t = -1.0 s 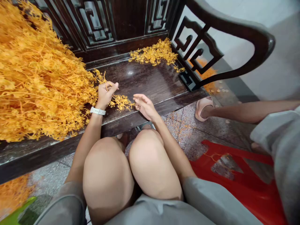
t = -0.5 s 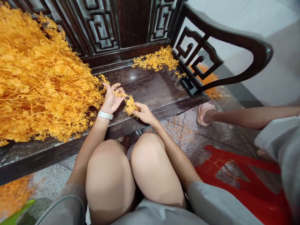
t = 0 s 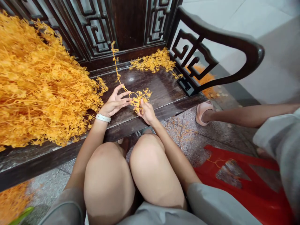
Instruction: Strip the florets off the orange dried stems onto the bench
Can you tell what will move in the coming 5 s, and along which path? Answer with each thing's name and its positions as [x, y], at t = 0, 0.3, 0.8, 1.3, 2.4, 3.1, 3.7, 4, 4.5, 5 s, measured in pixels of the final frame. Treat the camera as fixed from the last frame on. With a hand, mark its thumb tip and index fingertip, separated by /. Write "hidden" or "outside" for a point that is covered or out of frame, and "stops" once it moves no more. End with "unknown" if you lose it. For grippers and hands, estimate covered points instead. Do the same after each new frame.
orange dried stem: [127, 92] [125, 92] [117, 91] [118, 87] [128, 92] [112, 86] [118, 89] [133, 96] [129, 93] [118, 88]
left hand: [126, 102]/[124, 85] [133, 97]/[131, 99] [124, 88]/[122, 93] [126, 90]/[128, 94] [127, 95]/[127, 99] [110, 92]/[111, 94] [117, 88]/[117, 92] [131, 95]/[130, 99] [122, 95]/[122, 97] [117, 89]/[117, 93]
right hand: [139, 98]/[137, 105] [134, 105]/[134, 104] [135, 110]/[138, 114] [138, 102]/[139, 94] [144, 98]/[143, 103] [154, 98]/[153, 104] [148, 99]/[142, 100] [136, 105]/[135, 101] [142, 122]/[142, 120] [152, 98]/[143, 101]

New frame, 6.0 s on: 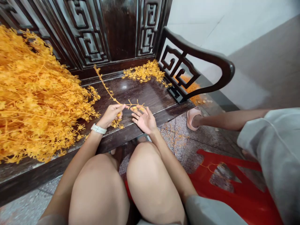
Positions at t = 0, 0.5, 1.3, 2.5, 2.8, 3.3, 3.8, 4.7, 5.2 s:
orange dried stem: [117, 102] [117, 104] [96, 99] [118, 106] [119, 107] [120, 100] [119, 106] [105, 96] [129, 105]
left hand: [127, 105]/[127, 110] [128, 107]/[126, 115] [93, 91]/[95, 101] [122, 102]/[128, 100] [124, 102]/[127, 103] [128, 107]/[127, 108] [128, 107]/[125, 111] [109, 93]/[109, 101] [133, 112]/[128, 113]
right hand: [143, 105]/[137, 107] [141, 105]/[139, 110] [136, 115]/[141, 126] [118, 123]/[122, 111] [127, 111]/[127, 115] [130, 110]/[132, 111] [130, 117]/[136, 114] [132, 109]/[127, 109] [131, 109]/[133, 111]

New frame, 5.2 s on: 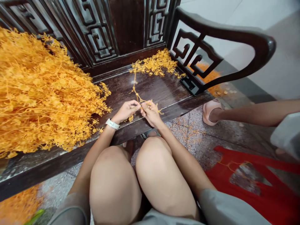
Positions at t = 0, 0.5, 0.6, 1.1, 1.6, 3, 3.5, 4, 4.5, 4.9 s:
orange dried stem: [140, 100] [109, 88] [106, 89] [125, 94] [131, 99] [121, 93] [131, 95] [122, 85] [136, 102] [134, 103]
left hand: [143, 107]/[138, 108] [110, 89]/[111, 96] [106, 89]/[107, 93] [133, 101]/[128, 95] [140, 110]/[135, 103] [138, 101]/[134, 104] [131, 100]/[129, 108] [119, 96]/[118, 103] [124, 96]/[122, 101] [125, 98]/[124, 101]
right hand: [141, 103]/[144, 106] [136, 125]/[138, 123] [143, 110]/[141, 110] [137, 107]/[138, 104] [139, 106]/[141, 107] [137, 107]/[137, 110] [133, 115]/[140, 121] [152, 96]/[145, 101] [142, 118]/[145, 117] [146, 103]/[141, 100]

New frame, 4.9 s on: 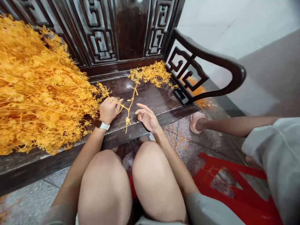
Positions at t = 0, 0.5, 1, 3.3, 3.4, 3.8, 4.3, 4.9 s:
orange dried stem: [129, 108] [142, 115] [181, 151] hidden hidden hidden hidden hidden
small orange floret: hidden hidden hidden [121, 103] [117, 101] [111, 91] [107, 101] [113, 106]
left hand: [122, 102]/[119, 105] [123, 105]/[123, 98] [117, 103]/[117, 98] unknown
right hand: [142, 109]/[137, 106] [146, 114]/[143, 113] [178, 153]/[179, 160] [113, 100]/[118, 100] [112, 100]/[116, 98] [107, 85]/[110, 85] [105, 90]/[107, 88] [110, 108]/[112, 105]

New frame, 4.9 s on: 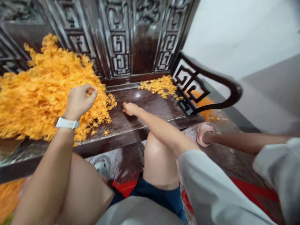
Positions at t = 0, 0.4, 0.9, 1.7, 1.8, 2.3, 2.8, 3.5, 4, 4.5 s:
orange dried stem: hidden hidden hidden hidden hidden hidden hidden [109, 97] [127, 84] [164, 93]
small orange floret: [124, 111] [145, 98] [136, 92] hidden hidden hidden hidden hidden hidden hidden
small orange floret: [106, 132] [106, 132] [106, 132] [104, 132] [103, 131] [130, 102] hidden hidden hidden hidden
left hand: [96, 91]/[96, 92] [98, 93]/[95, 95] [115, 119]/[111, 119] [104, 111]/[103, 110] [103, 111]/[103, 110] [102, 110]/[102, 108] [101, 98]/[101, 97] [108, 101]/[96, 83] [109, 101]/[87, 79] [120, 104]/[105, 85]
right hand: [122, 112]/[124, 110] [137, 92]/[138, 96] [132, 97]/[132, 97] [106, 132]/[105, 129] [106, 132]/[105, 131] [130, 101]/[131, 102] [122, 93]/[123, 93] [111, 98]/[113, 101] [151, 71]/[156, 80] [172, 72]/[177, 82]

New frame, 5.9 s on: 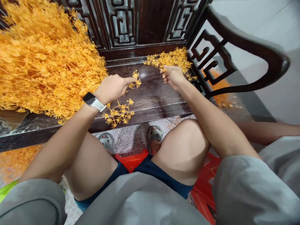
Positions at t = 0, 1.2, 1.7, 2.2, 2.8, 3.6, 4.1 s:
orange dried stem: [121, 103] [130, 103] [127, 102] [126, 101] [129, 101] [130, 96] [122, 91]
left hand: [129, 84]/[133, 79] [135, 84]/[139, 86] [130, 78]/[130, 80] [130, 77]/[128, 78] [133, 82]/[133, 83] [130, 72]/[133, 59] [118, 73]/[122, 62]
right hand: [165, 58]/[161, 69] [155, 58]/[157, 64] [152, 60]/[149, 70] [139, 70]/[142, 75] [141, 77]/[142, 76] [133, 76]/[134, 77] [126, 88]/[132, 89]

